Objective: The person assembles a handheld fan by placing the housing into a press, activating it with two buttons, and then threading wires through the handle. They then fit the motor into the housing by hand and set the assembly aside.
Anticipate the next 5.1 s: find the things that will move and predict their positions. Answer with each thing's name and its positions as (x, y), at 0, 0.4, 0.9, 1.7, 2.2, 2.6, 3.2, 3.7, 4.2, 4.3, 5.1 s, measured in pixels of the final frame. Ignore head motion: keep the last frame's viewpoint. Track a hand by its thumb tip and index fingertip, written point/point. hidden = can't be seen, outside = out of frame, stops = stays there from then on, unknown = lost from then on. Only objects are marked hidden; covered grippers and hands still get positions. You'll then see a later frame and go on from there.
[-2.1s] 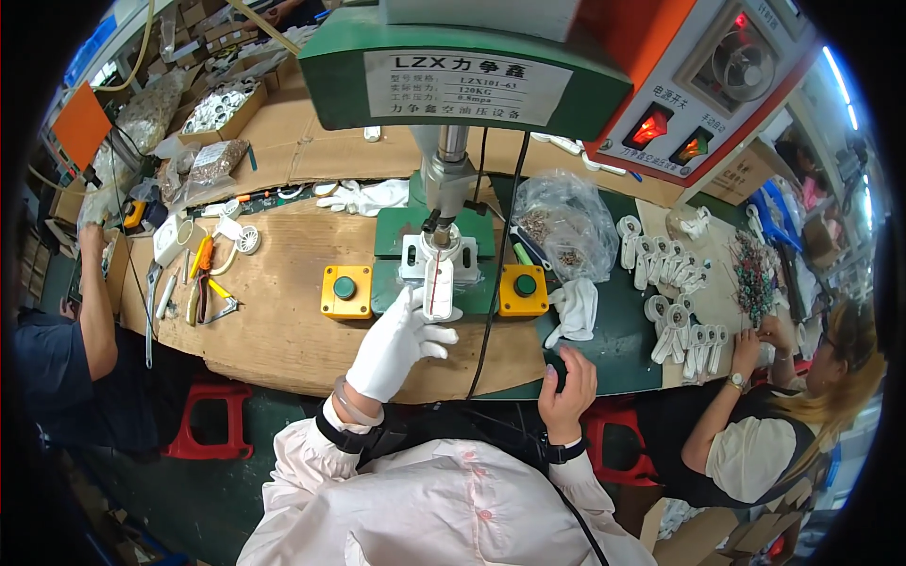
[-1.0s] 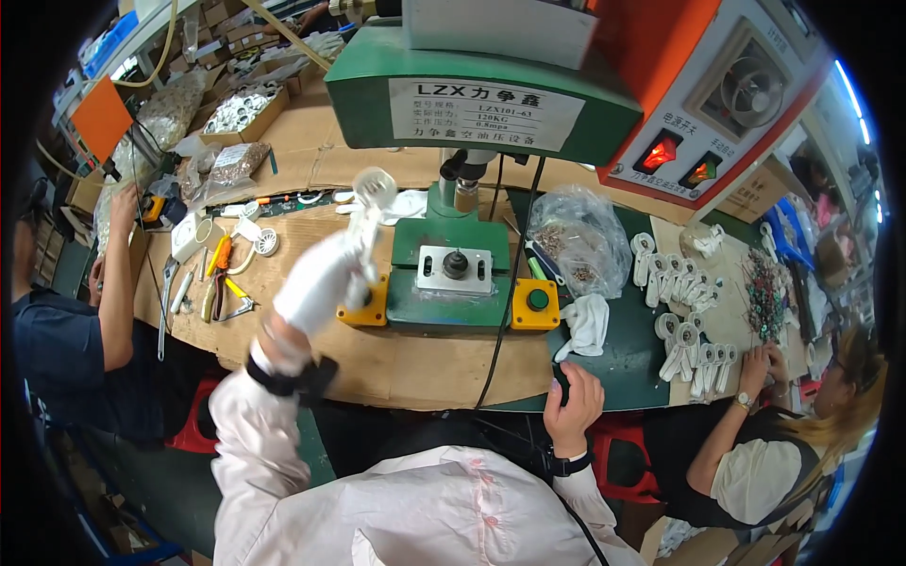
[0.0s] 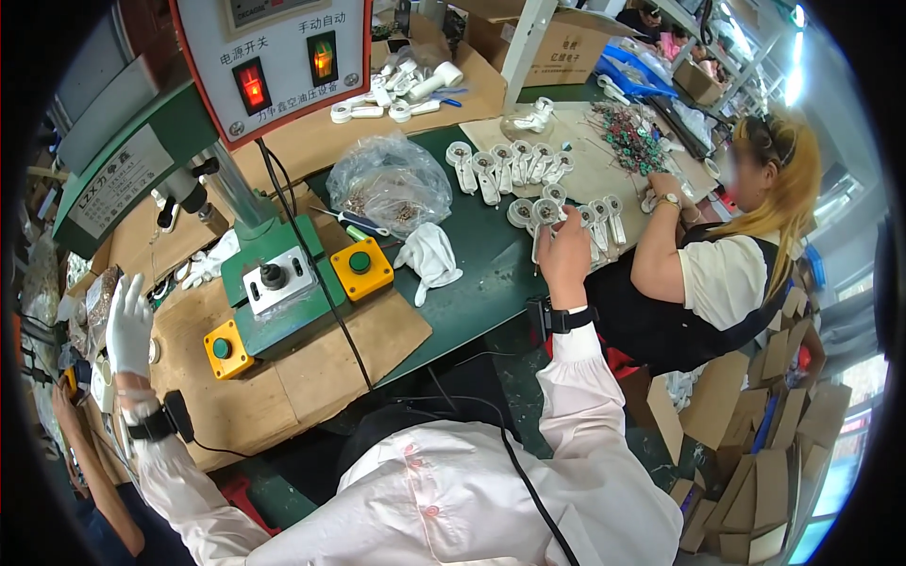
white handheld fan housing: (544, 226) (536, 226) (398, 334) (310, 407) (308, 399) (304, 399) (302, 400) (316, 412) (322, 414) stops
left hand: (136, 316)/(137, 293) (157, 392)/(165, 351) (290, 391)/(318, 353) (269, 397)/(294, 362) (262, 392)/(279, 353) (261, 385)/(279, 352) (255, 391)/(277, 350) (273, 389)/(300, 361) (284, 389)/(306, 366) (284, 391)/(306, 367) (292, 389)/(311, 368)
right hand: (538, 229)/(563, 209) (529, 223)/(554, 201) (396, 319)/(386, 277) (329, 405)/(293, 382) (333, 420)/(317, 421) (348, 446)/(330, 448) (339, 451)/(327, 451) (315, 396)/(295, 391) (318, 399)/(304, 396) (318, 401)/(305, 399) (323, 405)/(312, 401)

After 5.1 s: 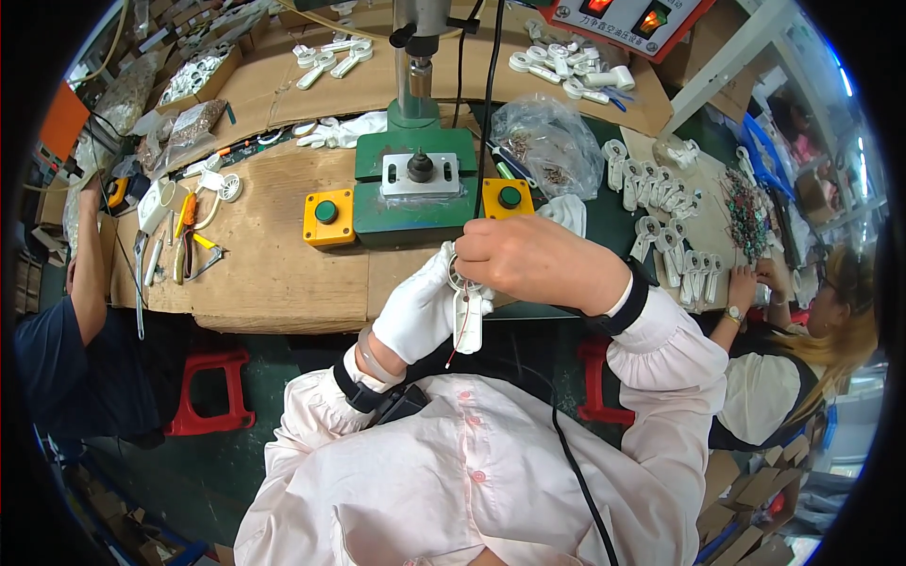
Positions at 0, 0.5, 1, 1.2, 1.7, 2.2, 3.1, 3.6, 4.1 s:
white handheld fan housing: (467, 297) (453, 281) (445, 268) (445, 268) (446, 269) (451, 274) (420, 179) stops
left hand: (442, 254)/(471, 245) (417, 238)/(456, 226) (398, 227)/(439, 208) (398, 228)/(440, 208) (401, 229)/(439, 209) (402, 235)/(444, 226) (360, 214)/(410, 204) (334, 248)/(352, 223) (340, 233)/(320, 195)
right hand: (485, 280)/(477, 270) (483, 271)/(464, 260) (457, 340)/(444, 336) (458, 335)/(449, 334) (461, 331)/(454, 323) (441, 275)/(443, 225) (397, 175)/(402, 125) (435, 161)/(435, 115) (513, 213)/(503, 182)

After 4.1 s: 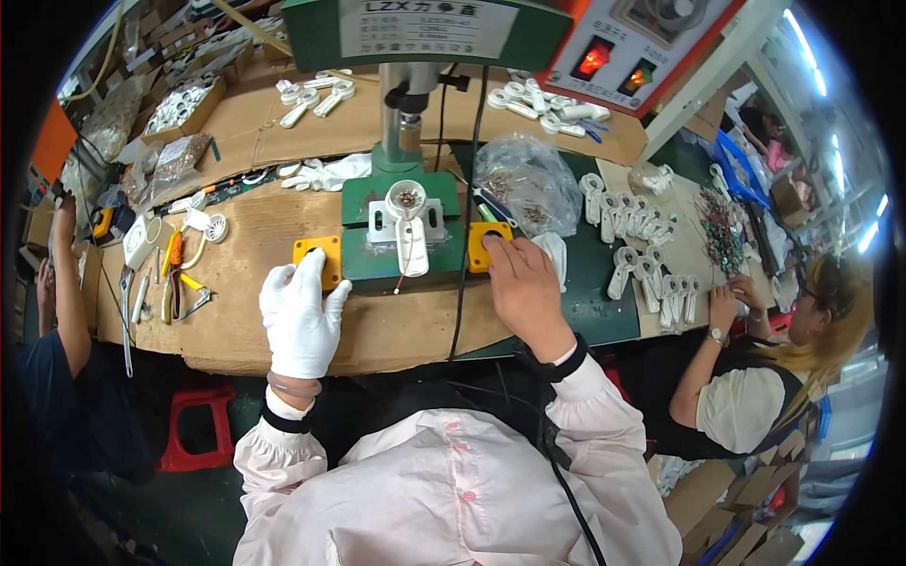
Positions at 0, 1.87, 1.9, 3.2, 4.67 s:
left hand: (337, 289)/(316, 253) (293, 308)/(257, 282) (294, 308)/(258, 282) (326, 297)/(294, 259) (402, 261)/(424, 247)
right hand: (503, 265)/(494, 237) (399, 207)/(400, 202) (396, 203)/(398, 198) (482, 271)/(485, 237) unknown

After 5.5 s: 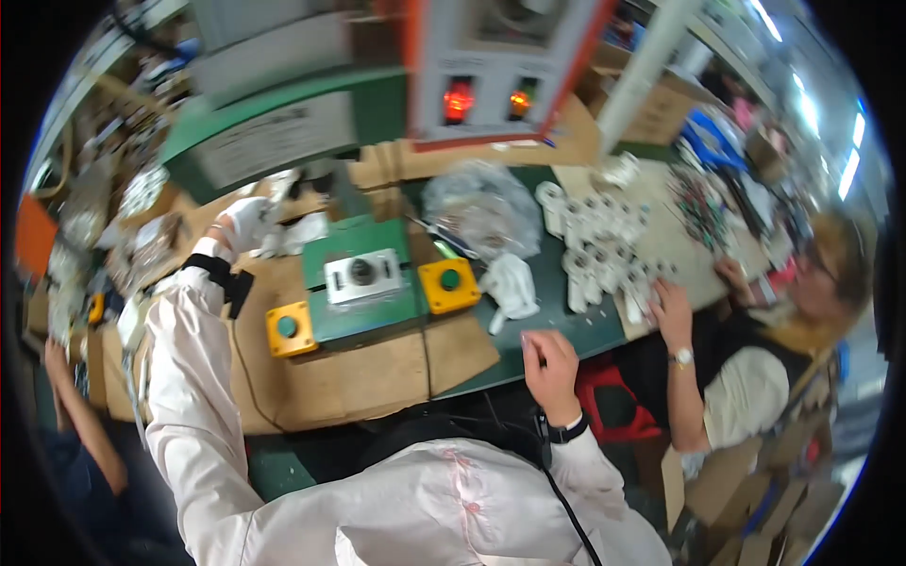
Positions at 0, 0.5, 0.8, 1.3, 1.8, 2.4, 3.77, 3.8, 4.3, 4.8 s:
white handheld fan housing: (278, 191) (283, 184) (286, 180) (291, 174) stops
white handheld fan housing: (576, 277) (587, 272) (572, 300) (549, 336) (471, 382) (463, 373) stops
left hand: (267, 226)/(270, 219) (239, 231)/(250, 221) (224, 280)/(235, 261) (432, 378)/(450, 351) (441, 361)/(478, 350) (427, 356)/(458, 339) (439, 362)/(464, 344) (439, 362)/(464, 344) (431, 363)/(459, 350) (430, 361)/(458, 346)
right hand: (529, 342)/(530, 338) (577, 277)/(598, 258) (571, 302)/(593, 276) (539, 337)/(561, 292) (495, 384)/(488, 358) (478, 424)/(487, 412) (481, 378)/(476, 367) (479, 378)/(474, 367) (465, 380)/(457, 367) (459, 377)/(457, 365)

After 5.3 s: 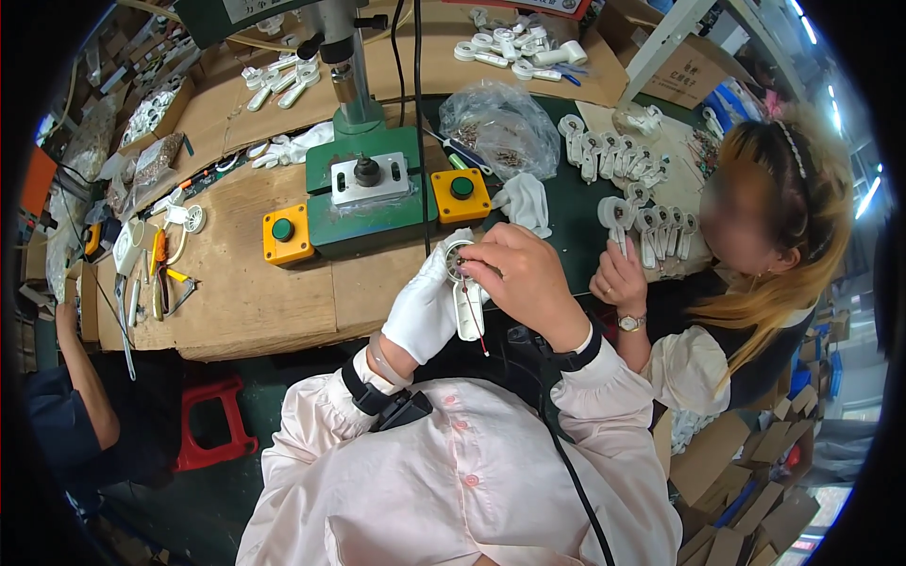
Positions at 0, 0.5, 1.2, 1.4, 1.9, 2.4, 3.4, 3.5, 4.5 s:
white handheld fan housing: (464, 287) (458, 282) (437, 266) (421, 270) (363, 187) stops
left hand: (436, 252)/(464, 238) (426, 250)/(454, 235) (378, 239)/(420, 214) (358, 244)/(403, 221) (289, 200)/(326, 185) (296, 242)/(320, 223) (249, 261)/(222, 242) stops

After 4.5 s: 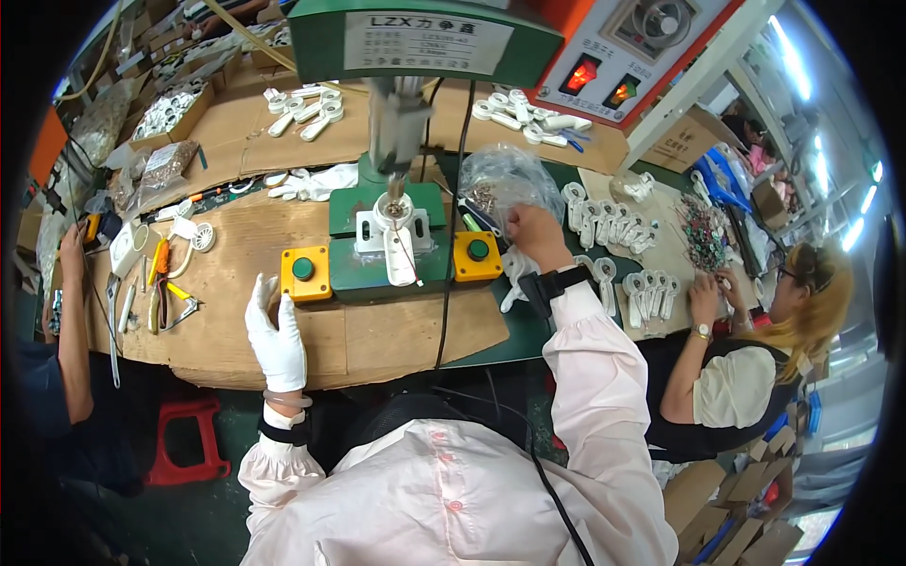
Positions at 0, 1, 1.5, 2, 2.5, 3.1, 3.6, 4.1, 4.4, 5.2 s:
white handheld fan housing: (398, 238) (398, 238) (398, 238) (398, 238) (398, 238) (398, 238) (398, 238) (398, 238) (398, 238) (276, 147)
left hand: (285, 299)/(261, 275) (276, 303)/(255, 278) (284, 305)/(252, 281) (283, 305)/(250, 280) (283, 308)/(249, 280) (327, 303)/(295, 265) (371, 286)/(358, 255) (397, 267)/(414, 253) (401, 267)/(419, 257) (272, 158)/(271, 164)
right hand: (511, 225)/(513, 220) (478, 212)/(479, 204) (388, 197)/(390, 192) (377, 208)/(379, 203) (423, 215)/(410, 193) (485, 287)/(487, 254) (508, 328)/(516, 309) stops

